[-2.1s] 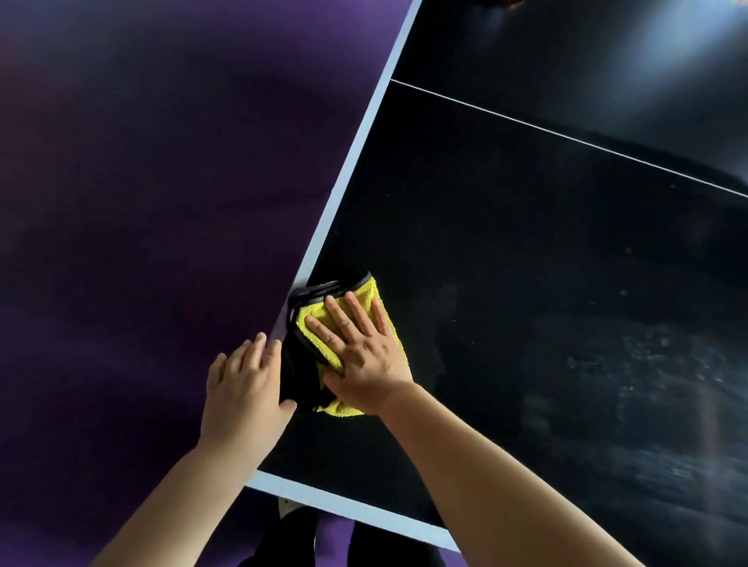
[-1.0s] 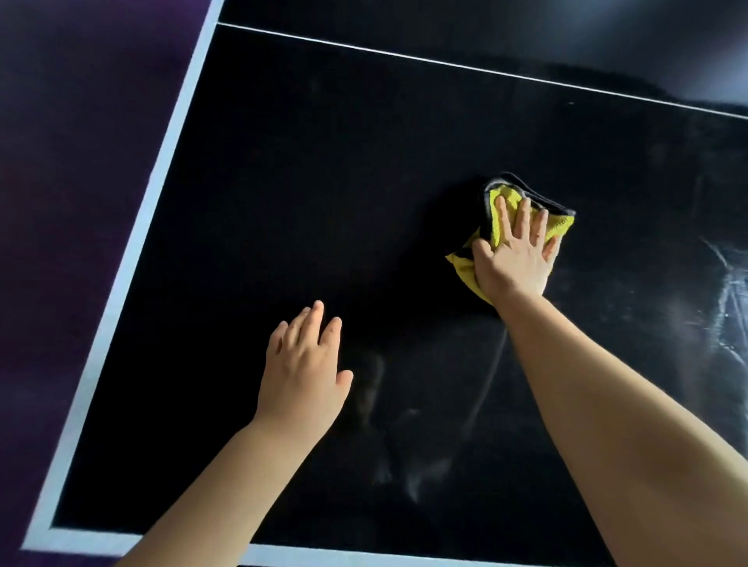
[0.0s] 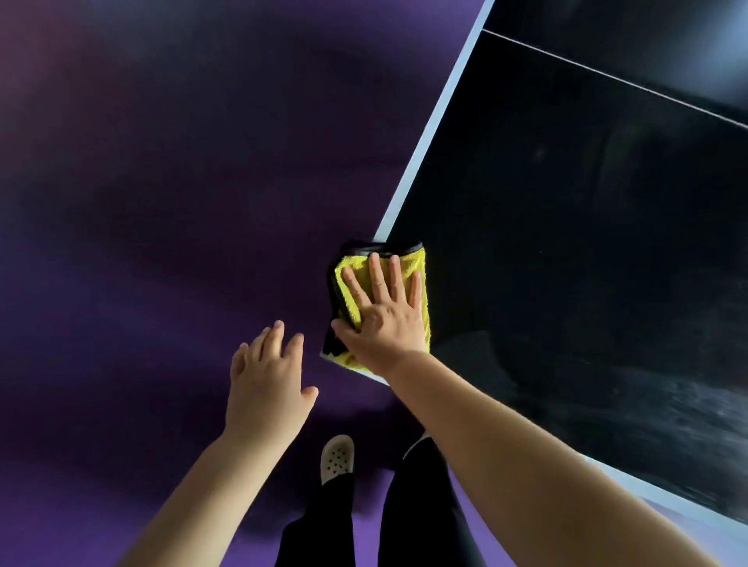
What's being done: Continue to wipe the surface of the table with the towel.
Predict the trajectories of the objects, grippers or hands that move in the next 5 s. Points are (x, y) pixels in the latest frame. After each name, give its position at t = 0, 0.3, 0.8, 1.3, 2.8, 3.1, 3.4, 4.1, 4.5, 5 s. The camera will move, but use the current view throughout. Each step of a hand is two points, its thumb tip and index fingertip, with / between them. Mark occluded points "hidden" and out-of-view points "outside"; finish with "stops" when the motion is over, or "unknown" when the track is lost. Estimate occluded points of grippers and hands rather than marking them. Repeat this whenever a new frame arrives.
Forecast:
yellow towel with dark trim: (379, 309) (391, 343) (591, 306) outside (447, 388) (561, 437) (696, 493) outside outside outside
left hand: (318, 379)/(299, 323) (346, 382)/(330, 323) (511, 383)/(502, 327) (632, 388)/(626, 332) (385, 477)/(383, 418) (521, 461)/(520, 402) (687, 512)/(693, 452) outside outside outside
right hand: (335, 318)/(346, 265) (360, 359)/(355, 307) (558, 309)/(568, 265) (741, 336)/outside (410, 408)/(412, 349) (532, 465)/(522, 396) (656, 510)/(667, 452) outside outside outside

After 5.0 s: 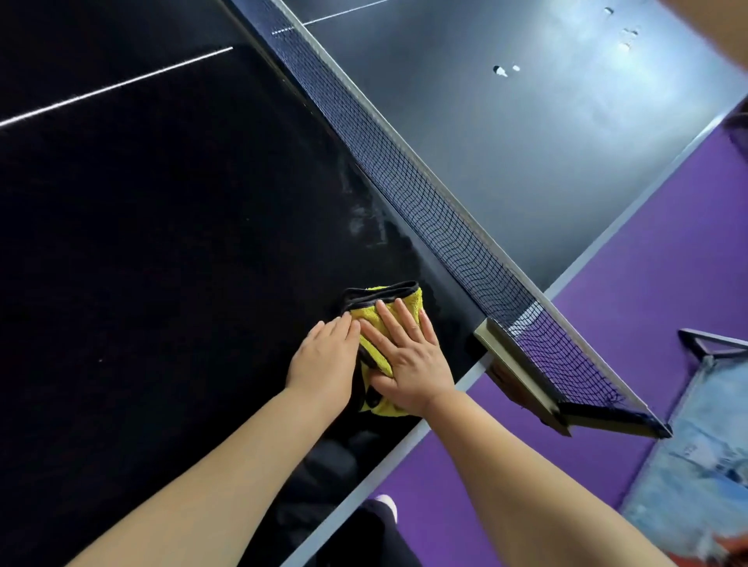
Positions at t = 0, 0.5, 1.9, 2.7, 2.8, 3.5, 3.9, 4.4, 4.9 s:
yellow towel with dark trim: (388, 346) (441, 339) outside outside outside outside (640, 182) (574, 266) (539, 281)
left hand: (343, 351)/(359, 300) (403, 336)/(411, 294) outside outside outside (733, 189)/(717, 178) (631, 210)/(610, 205) (636, 302)/(617, 303) (594, 326)/(579, 322)
right hand: (372, 373)/(361, 317) (422, 362)/(407, 311) outside outside outside outside (658, 191)/(630, 191) (594, 263)/(573, 281) (554, 307)/(518, 314)

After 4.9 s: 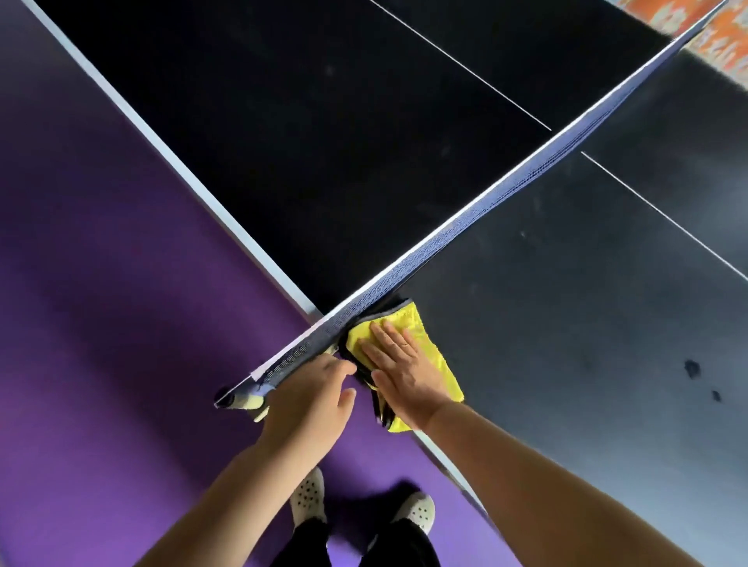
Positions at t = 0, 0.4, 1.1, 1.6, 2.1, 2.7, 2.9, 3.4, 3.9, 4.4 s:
yellow towel with dark trim: (400, 362) (414, 337) (532, 216) (585, 177) (603, 216) (546, 316) (512, 356) (482, 463) (577, 398) (626, 293)
left hand: (346, 398)/(349, 375) (384, 341)/(386, 318) (497, 274)/(495, 226) (492, 269)/(490, 231) (498, 273)/(495, 230) (476, 303)/(474, 271) (438, 335)/(437, 306) (427, 402)/(429, 371) (521, 383)/(514, 346) (582, 335)/(570, 301)
right hand: (369, 370)/(361, 344) (379, 343)/(372, 309) (506, 209)/(506, 187) (564, 169)/(567, 154) (580, 206)/(585, 188) (514, 306)/(520, 277) (477, 346)/(484, 312) (451, 472)/(438, 414) (549, 395)/(537, 353) (601, 286)/(602, 260)

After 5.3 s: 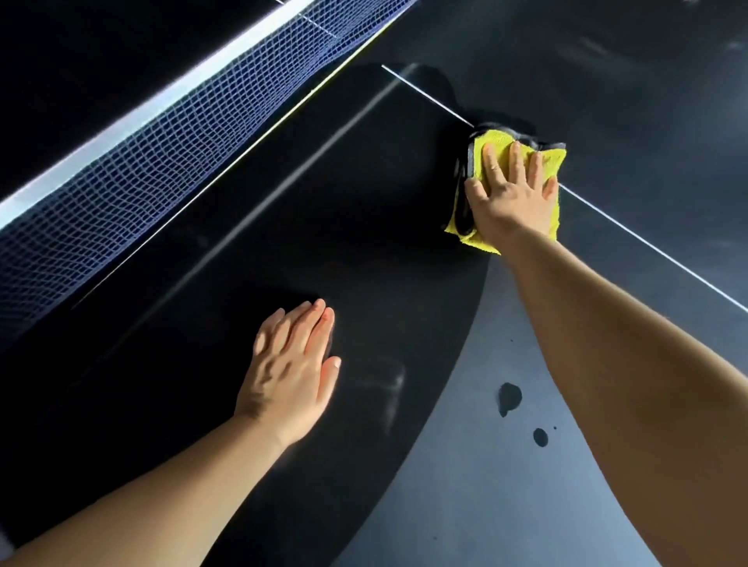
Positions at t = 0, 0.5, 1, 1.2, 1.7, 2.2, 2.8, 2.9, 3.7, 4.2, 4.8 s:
yellow towel with dark trim: (507, 189) (458, 311) (361, 501) outside outside outside (541, 321) (554, 290) (644, 279) (577, 454) outside
left hand: (331, 350)/(318, 312) (332, 352)/(322, 311) (256, 424)/(265, 375) (174, 498)/(184, 445) outside outside/(269, 512) (469, 412)/(459, 373) (463, 402)/(462, 369) (480, 394)/(463, 362) (502, 444)/(493, 405) outside
right hand: (471, 180)/(490, 147) (414, 302)/(437, 257) (311, 489)/(340, 430) outside/(272, 506) outside outside/(352, 544) (495, 317)/(525, 271) (510, 288)/(538, 243) (603, 273)/(632, 235) (526, 447)/(561, 395) outside

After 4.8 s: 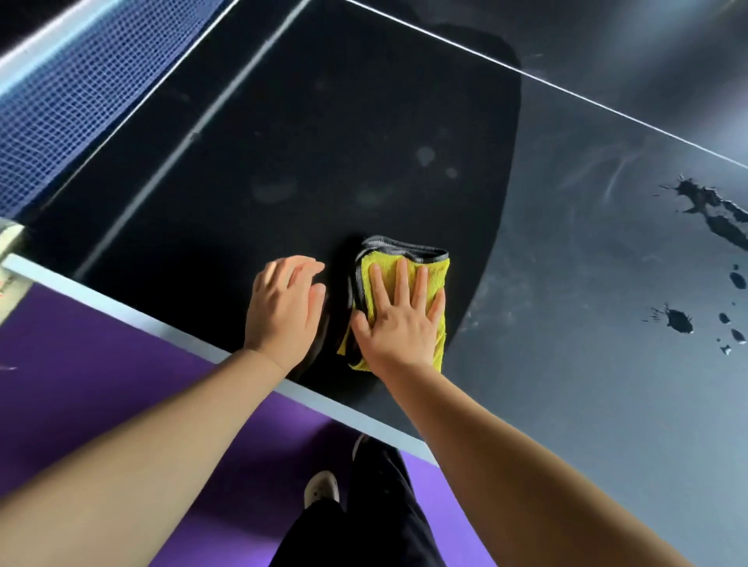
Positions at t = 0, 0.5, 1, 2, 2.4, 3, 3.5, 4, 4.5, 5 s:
yellow towel with dark trim: (397, 304) (402, 412) (461, 357) (530, 98) (563, 98) (557, 203) (534, 334) (526, 438) (586, 360) (613, 212)
left hand: (316, 280)/(317, 268) (321, 361)/(321, 345) (408, 301)/(403, 294) (484, 188)/(470, 177) (486, 184)/(469, 175) (494, 189)/(486, 180) (473, 320)/(468, 305) (458, 399)/(461, 383) (511, 342)/(515, 325) (581, 229)/(566, 212)
right hand: (357, 307)/(375, 261) (372, 426)/(377, 360) (417, 361)/(441, 310) (506, 93)/(520, 68) (543, 93)/(555, 69) (531, 204)/(547, 170) (500, 335)/(516, 290) (502, 448)/(506, 385) (554, 353)/(579, 312) (577, 206)/(604, 178)

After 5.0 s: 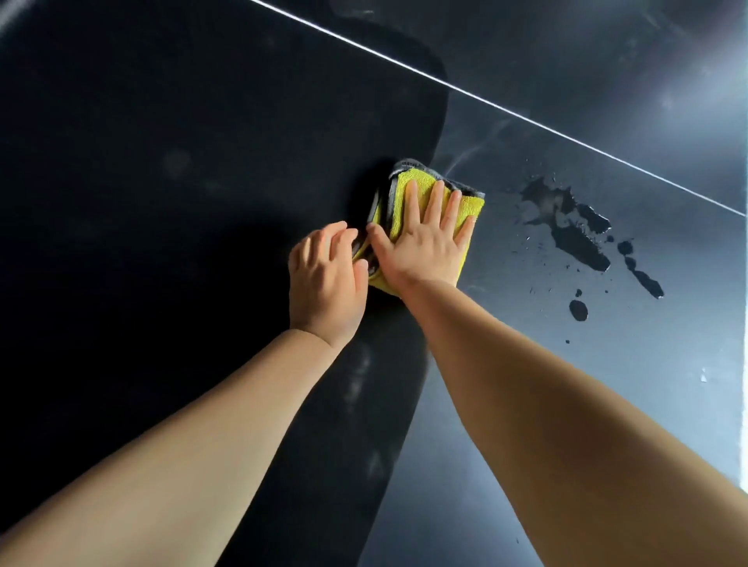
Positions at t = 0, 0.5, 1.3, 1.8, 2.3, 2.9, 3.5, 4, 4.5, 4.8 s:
yellow towel with dark trim: (424, 228) (454, 116) (494, 209) (439, 386) outside (464, 559) (539, 272) (564, 161) (604, 188) (592, 259)
left hand: (359, 261)/(349, 235) (381, 235)/(366, 217) (379, 231)/(366, 206) (363, 347)/(350, 302) (254, 554)/(237, 512) (335, 529)/(329, 485) (486, 309)/(465, 278) (488, 275)/(468, 253) (494, 272)/(471, 252) (503, 273)/(478, 256)
right hand: (375, 222)/(416, 182) (425, 110)/(446, 72) (467, 210)/(483, 166) (405, 389)/(422, 333) outside/(345, 522) (423, 563)/(457, 480) (505, 270)/(533, 226) (540, 157)/(558, 121) (580, 186)/(599, 149) (564, 260)/(583, 217)

